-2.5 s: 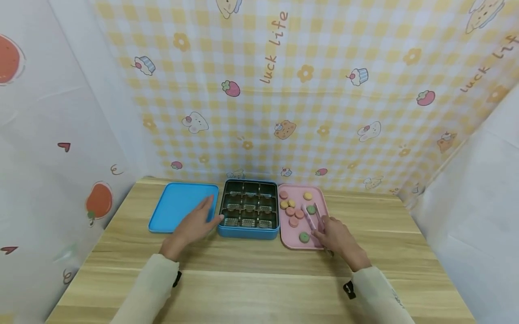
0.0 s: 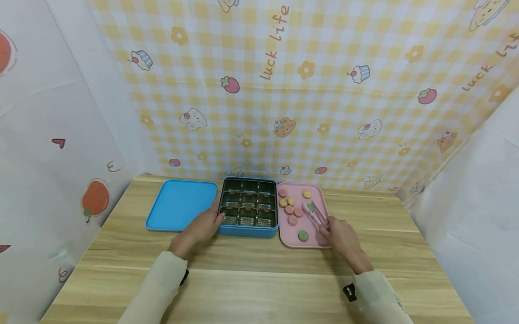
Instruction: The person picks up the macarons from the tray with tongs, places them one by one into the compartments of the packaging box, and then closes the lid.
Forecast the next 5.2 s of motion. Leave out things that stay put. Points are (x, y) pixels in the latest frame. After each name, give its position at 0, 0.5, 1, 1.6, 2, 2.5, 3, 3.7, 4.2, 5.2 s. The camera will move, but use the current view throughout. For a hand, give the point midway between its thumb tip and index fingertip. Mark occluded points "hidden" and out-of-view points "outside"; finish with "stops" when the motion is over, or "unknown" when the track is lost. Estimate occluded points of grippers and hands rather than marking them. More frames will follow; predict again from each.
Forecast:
pink tongs: (316, 216) (315, 208) (298, 204) (279, 209) (275, 209) (275, 208) (275, 207) (298, 200) (302, 206) (302, 207)
green macaron: (311, 207) (307, 199) (290, 194) (270, 202) (267, 202) stops
right hand: (323, 231) (321, 225) (305, 222) (287, 223) (285, 224) (284, 223) (284, 221) (303, 216) (308, 221) (308, 223)

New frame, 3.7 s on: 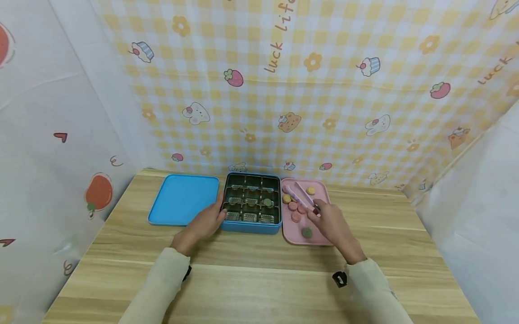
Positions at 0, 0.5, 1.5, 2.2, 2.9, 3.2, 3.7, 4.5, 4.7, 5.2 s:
pink tongs: (302, 197) (307, 204) (307, 204) (306, 204) (304, 199) (300, 196) (291, 196) (271, 203) stops
yellow macaron: (295, 198) (295, 198) (295, 198) (295, 197) (293, 190) (288, 186) (279, 186) (259, 195) (257, 195) (250, 201)
right hand: (308, 214) (312, 219) (312, 220) (311, 219) (311, 214) (307, 213) (297, 212) (278, 218) stops

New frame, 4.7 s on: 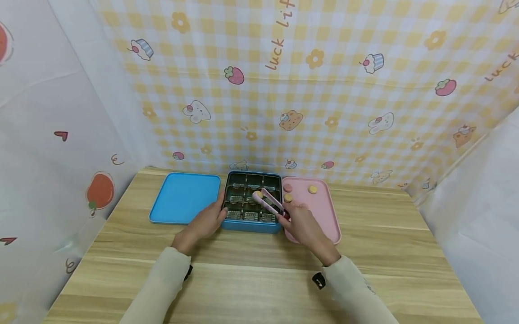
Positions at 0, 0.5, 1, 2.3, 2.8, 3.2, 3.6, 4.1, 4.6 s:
pink tongs: (270, 203) (269, 204) (277, 199) (301, 204) (300, 205) (300, 205) (300, 200) (298, 193) (288, 191)
yellow macaron: (289, 197) (289, 197) (289, 197) (289, 197) (289, 197) (289, 196) (289, 190) (287, 181) (277, 181)
right hand: (277, 218) (276, 218) (285, 214) (309, 219) (308, 219) (308, 218) (308, 214) (303, 207) (292, 207)

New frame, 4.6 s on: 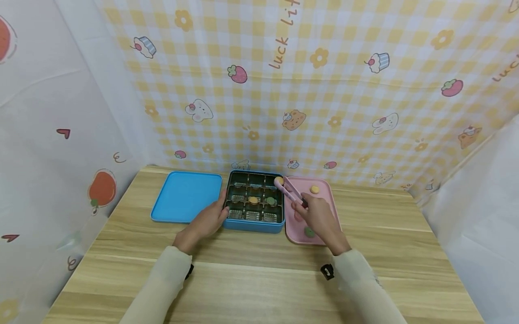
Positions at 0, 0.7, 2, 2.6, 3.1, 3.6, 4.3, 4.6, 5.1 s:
pink tongs: (290, 191) (285, 191) (302, 191) (299, 196) (299, 195) (299, 195) (301, 195) (301, 193) (294, 202)
pink macaron: (290, 187) (290, 187) (290, 187) (290, 187) (290, 187) (290, 187) (291, 185) (290, 183) (280, 194)
right hand: (294, 207) (293, 207) (307, 203) (305, 210) (305, 209) (304, 210) (306, 209) (307, 208) (303, 216)

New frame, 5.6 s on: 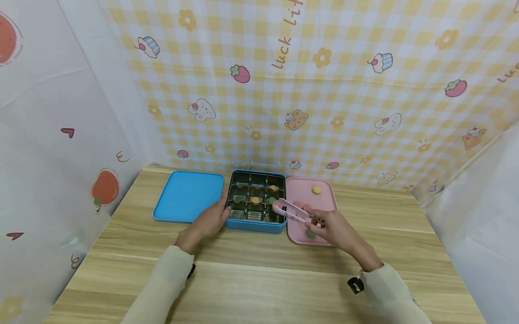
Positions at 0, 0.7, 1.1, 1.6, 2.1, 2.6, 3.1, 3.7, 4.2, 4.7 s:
pink tongs: (293, 212) (291, 217) (292, 217) (306, 207) (313, 209) (312, 211) (311, 211) (311, 209) (310, 203) (302, 198)
pink macaron: (278, 205) (274, 213) (274, 218) stops
pink macaron: (298, 205) (298, 205) (298, 205) (298, 205) (298, 205) (298, 205) (298, 205) (298, 203) (298, 197) (289, 189)
right hand: (302, 222) (300, 225) (301, 223) (314, 217) (321, 218) (321, 219) (319, 219) (319, 219) (320, 213) (312, 210)

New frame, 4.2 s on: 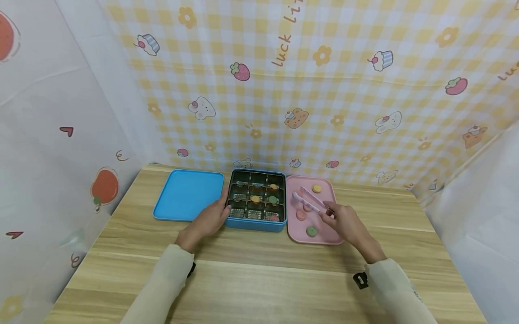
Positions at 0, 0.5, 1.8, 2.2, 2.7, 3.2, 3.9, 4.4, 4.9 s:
pink tongs: (311, 202) (303, 196) (273, 213) (271, 215) (271, 215) (279, 210) (307, 201) (321, 209) (321, 213)
pink macaron: (298, 195) (289, 187) (259, 207) (257, 209) (255, 212) stops
right hand: (320, 211) (312, 208) (282, 227) (281, 230) (281, 230) (289, 221) (316, 213) (329, 218) (331, 223)

